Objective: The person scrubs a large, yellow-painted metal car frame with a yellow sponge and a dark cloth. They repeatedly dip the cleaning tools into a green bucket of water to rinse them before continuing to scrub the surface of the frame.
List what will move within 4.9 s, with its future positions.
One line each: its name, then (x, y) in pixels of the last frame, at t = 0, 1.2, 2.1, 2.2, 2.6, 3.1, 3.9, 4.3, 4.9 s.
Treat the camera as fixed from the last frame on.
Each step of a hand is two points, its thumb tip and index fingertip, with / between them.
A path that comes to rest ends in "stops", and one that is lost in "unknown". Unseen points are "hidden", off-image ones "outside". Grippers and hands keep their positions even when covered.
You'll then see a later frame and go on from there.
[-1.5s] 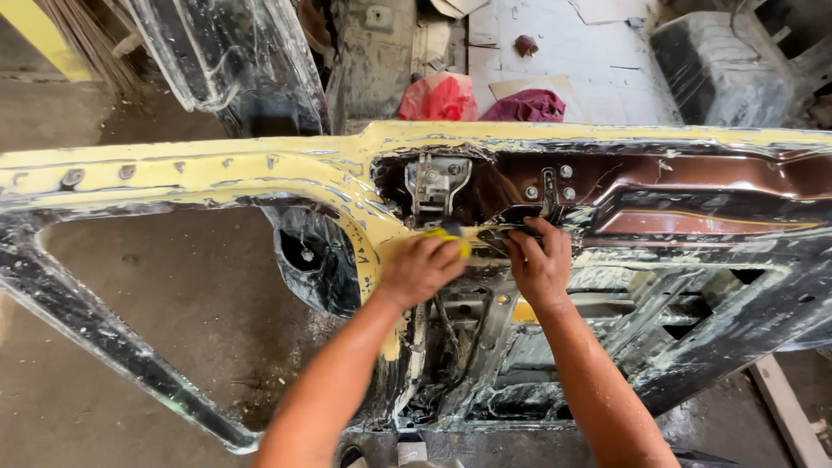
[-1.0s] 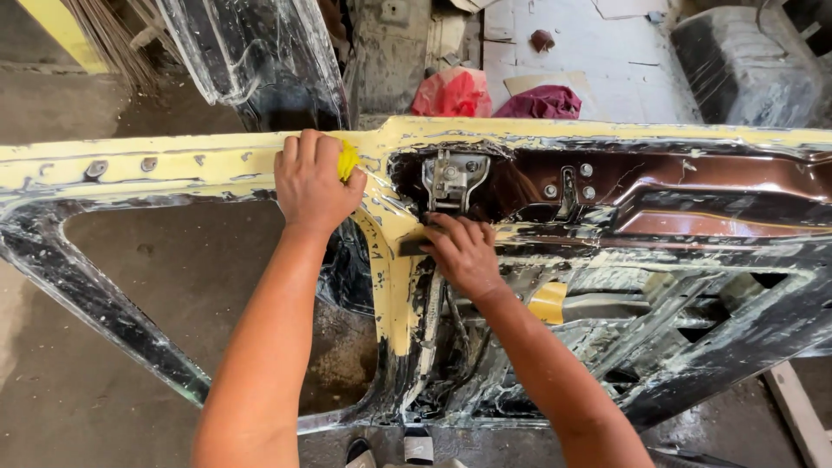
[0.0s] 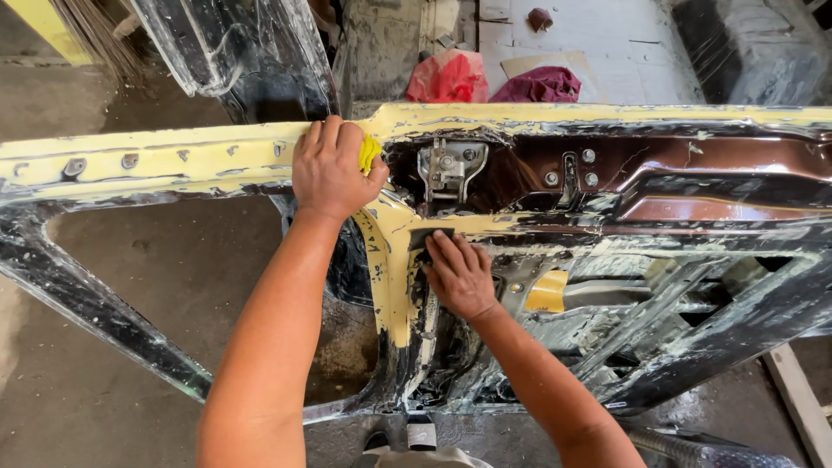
yellow and dark cloth: (368, 153) (373, 158) (371, 155) (372, 158) (371, 153) (371, 155) (373, 159) (372, 157) (424, 203)
dark gray sandpaper piece: (429, 239) (419, 268) (427, 252) (428, 254) (431, 246) (423, 253) stops
left hand: (376, 158)/(356, 143) (377, 161)/(357, 145) (377, 161)/(356, 148) (378, 162)/(356, 148) (376, 159)/(356, 146) (378, 161)/(356, 146) (379, 160)/(359, 147) (382, 155)/(359, 149) (429, 206)/(414, 192)
right hand: (427, 264)/(428, 241) (416, 297)/(421, 257) (418, 277)/(422, 258) (436, 281)/(422, 264) (420, 284)/(423, 246) (419, 294)/(415, 255) (422, 307)/(414, 269) (422, 291)/(427, 248) (422, 297)/(421, 259)

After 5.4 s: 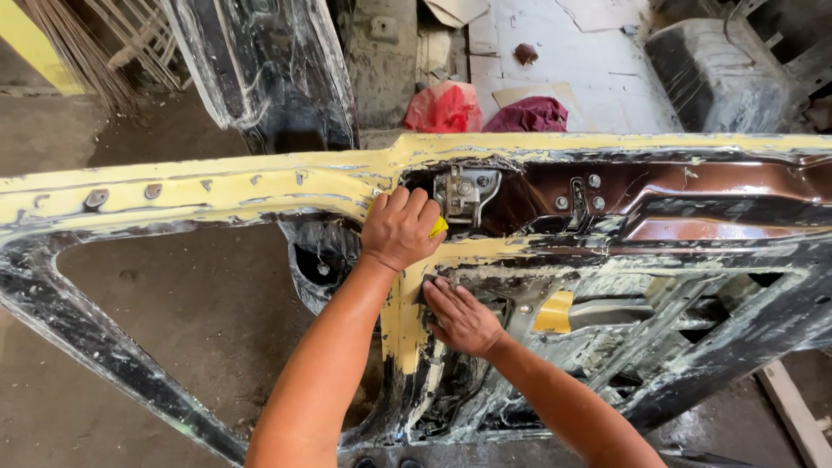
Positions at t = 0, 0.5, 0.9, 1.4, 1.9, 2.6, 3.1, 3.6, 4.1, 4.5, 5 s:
dark gray sandpaper piece: (432, 285) (429, 293) (434, 275) (433, 290) (493, 280) (477, 271) (481, 270) (503, 274) (496, 276) (468, 271) (473, 270)
right hand: (430, 317)/(429, 279) (429, 321)/(426, 284) (439, 304)/(438, 269) (425, 298)/(434, 283) (474, 271)/(488, 272) (452, 260)/(473, 263) (454, 262)/(477, 266) (472, 263)/(495, 262) (476, 269)/(498, 269) (450, 267)/(473, 266) (454, 265)/(477, 263)

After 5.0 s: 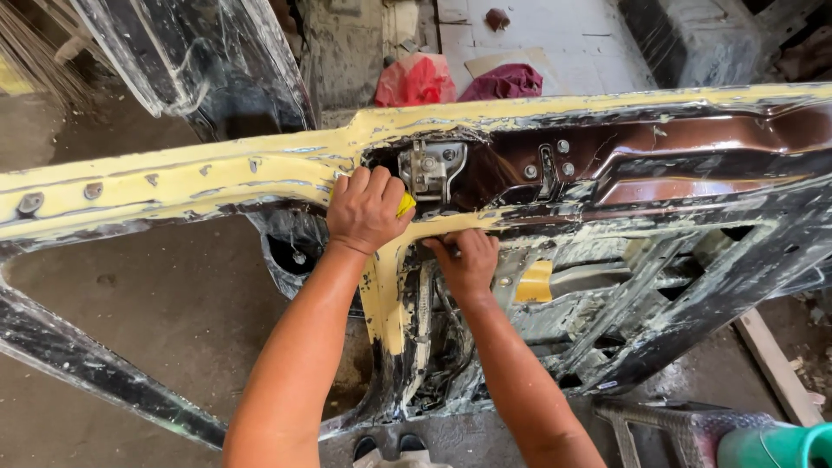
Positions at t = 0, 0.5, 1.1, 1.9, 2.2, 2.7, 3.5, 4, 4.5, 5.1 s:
yellow and dark cloth: (406, 204) (406, 203) (406, 205) (408, 203) (408, 204) (408, 204) (416, 287) (428, 273) (400, 325) (499, 339)
dark gray sandpaper piece: (450, 247) (479, 267) (411, 277) (410, 282) (409, 287) (409, 271) (452, 287) (460, 302) (439, 324) (525, 347)
left hand: (407, 205)/(391, 193) (408, 205)/(393, 192) (410, 206)/(393, 192) (411, 202)/(394, 189) (411, 204)/(395, 191) (410, 204)/(394, 191) (416, 298)/(427, 297) (409, 277)/(426, 277) (398, 317)/(397, 314) (513, 349)/(506, 327)
right hand: (429, 243)/(453, 239) (464, 263)/(476, 260) (407, 283)/(411, 276) (407, 289)/(413, 277) (410, 297)/(410, 286) (403, 281)/(412, 271) (451, 280)/(464, 273) (465, 287)/(475, 283) (453, 313)/(462, 311) (533, 348)/(541, 339)

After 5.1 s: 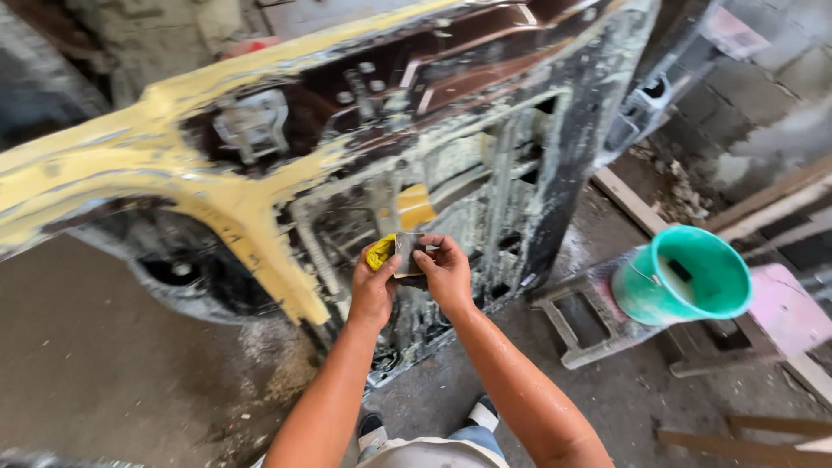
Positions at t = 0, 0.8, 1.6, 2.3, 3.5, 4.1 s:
yellow and dark cloth: (382, 255) (676, 253) (689, 282) (697, 275) (646, 292) (661, 289)
dark gray sandpaper piece: (408, 254) (698, 263) (652, 266) (643, 269) (658, 268) (636, 274)
left hand: (395, 257)/(386, 243) (695, 268)/(678, 244) (651, 266)/(646, 267) (643, 269)/(641, 269) (659, 268)/(658, 269) (637, 274)/(634, 277)
right hand: (416, 253)/(421, 243) (709, 268)/(711, 265) (685, 283)/(689, 287) (706, 287)/(708, 286) (665, 291)/(655, 295) (659, 287)/(656, 288)

